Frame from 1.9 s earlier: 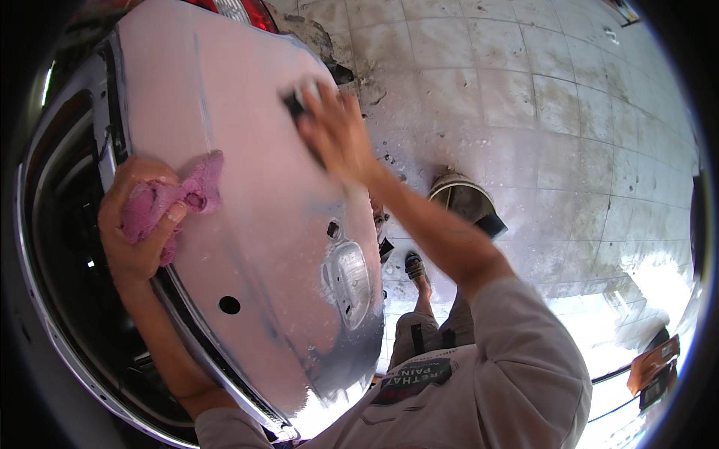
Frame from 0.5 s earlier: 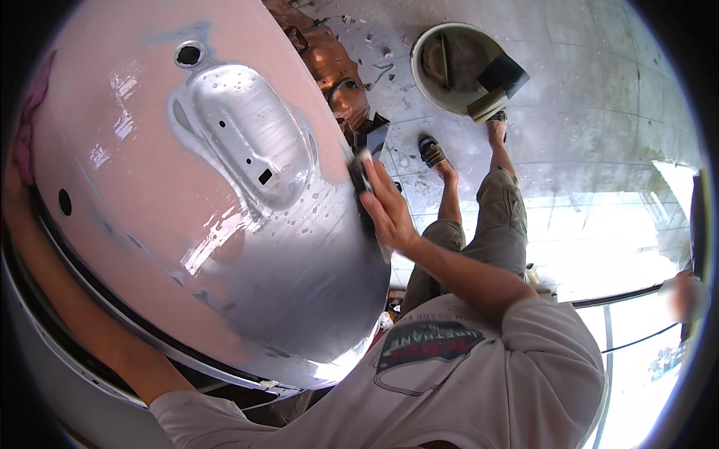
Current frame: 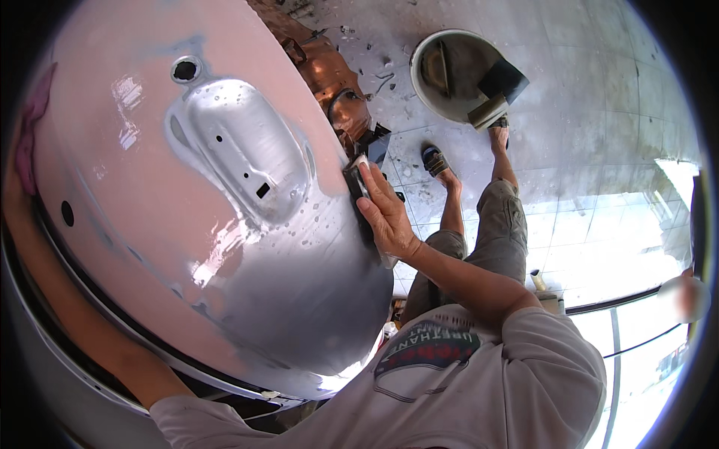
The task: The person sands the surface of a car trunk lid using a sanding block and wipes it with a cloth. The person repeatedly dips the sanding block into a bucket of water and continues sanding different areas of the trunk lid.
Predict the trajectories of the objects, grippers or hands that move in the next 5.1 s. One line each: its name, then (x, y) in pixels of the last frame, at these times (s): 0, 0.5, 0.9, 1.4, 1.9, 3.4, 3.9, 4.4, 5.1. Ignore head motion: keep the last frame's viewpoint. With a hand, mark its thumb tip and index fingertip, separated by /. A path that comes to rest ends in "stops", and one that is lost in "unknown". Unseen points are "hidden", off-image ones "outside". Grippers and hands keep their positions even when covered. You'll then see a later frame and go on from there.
pink cloth: hidden hidden (39, 148) (35, 148) (33, 161) hidden (32, 138) (39, 130) (41, 100)
black sandpaper sheet: (357, 191) (337, 148) (266, 39) outside outside (284, 48) (255, 4) outside outside
white rectangular sanding block: (383, 251) (371, 217) (320, 97) (285, 31) (283, 25) (347, 132) (316, 68) (292, 29) outside
right hand: (356, 188)/(356, 149) (334, 149)/(333, 108) (270, 41)/(272, 12) outside outside (290, 56)/(289, 26) (258, 5)/outside outside outside

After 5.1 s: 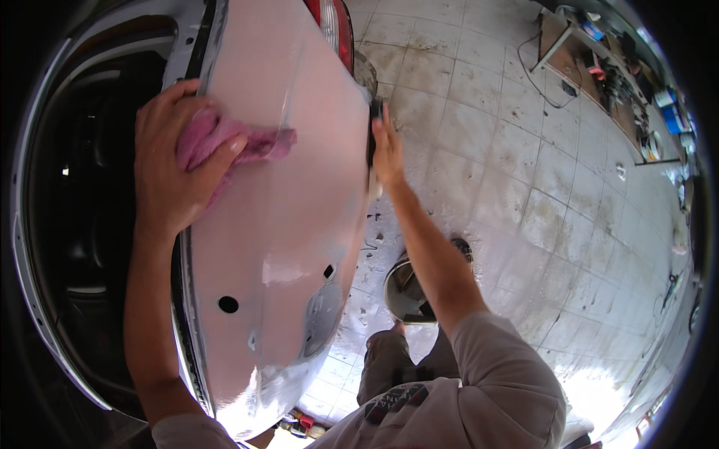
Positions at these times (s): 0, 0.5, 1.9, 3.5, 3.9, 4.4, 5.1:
pink cloth: (222, 139) (245, 121) (193, 144) (209, 127) (269, 171) (312, 398) (457, 339)
black sandpaper sheet: (374, 126) (371, 159) (369, 172) (386, 245) (554, 209) (473, 324) (383, 320)
white rectangular sanding block: (374, 185) (379, 213) (378, 218) (412, 282) (560, 239) (502, 352) (426, 351)
left hand: (235, 145)/(208, 106) (242, 121)/(238, 93) (220, 170)/(182, 122) (221, 146)/(203, 105) (270, 178)/(247, 162) (325, 397)/(308, 389) (203, 383)/(196, 390)
right hand: (375, 115)/(381, 105) (372, 161)/(375, 143) (369, 173)/(375, 149) (382, 223)/(375, 217) (559, 199)/(545, 199) (495, 321)/(453, 319) (396, 314)/(377, 313)

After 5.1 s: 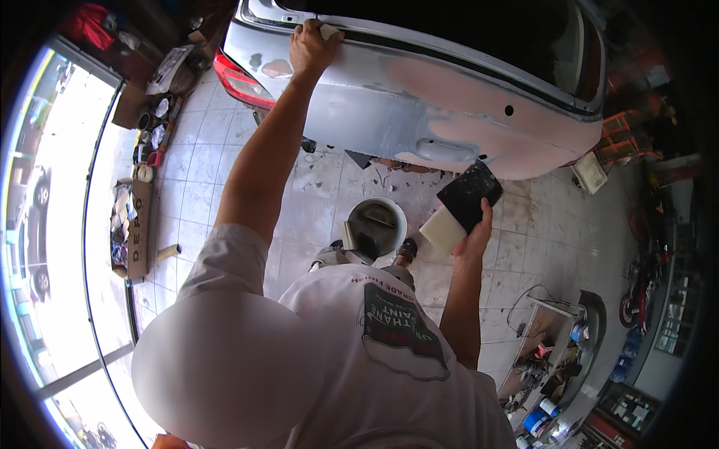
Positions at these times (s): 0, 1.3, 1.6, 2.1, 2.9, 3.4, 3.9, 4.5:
pink cloth: (460, 247) hidden (492, 270) (493, 309) (499, 328) (530, 269) (514, 246) (474, 224)
black sandpaper sheet: (470, 194) (433, 204) (498, 240) (502, 287) (508, 309) (536, 243) (518, 211) (472, 187)
white rectangular sanding block: (445, 229) (419, 243) (398, 234) (531, 136) (563, 100) (573, 108) stops
small white lump: (329, 31) (329, 31) (329, 31) (329, 31) (329, 31) (329, 31) (319, 34) (411, 185)
left hand: (341, 35)/(318, 23) (415, 240)/(419, 217) (385, 246)/(391, 227) (509, 141)/(504, 112) (529, 99)/(554, 84) (519, 147)/(526, 123) (316, 31)/(291, 25) (387, 168)/(394, 169)
right hand: (485, 201)/(470, 189) (443, 199)/(444, 211) (505, 237)/(497, 238) (503, 288)/(499, 289) (512, 307)/(506, 308) (538, 247)/(532, 244) (535, 209)/(521, 207) (482, 183)/(472, 176)

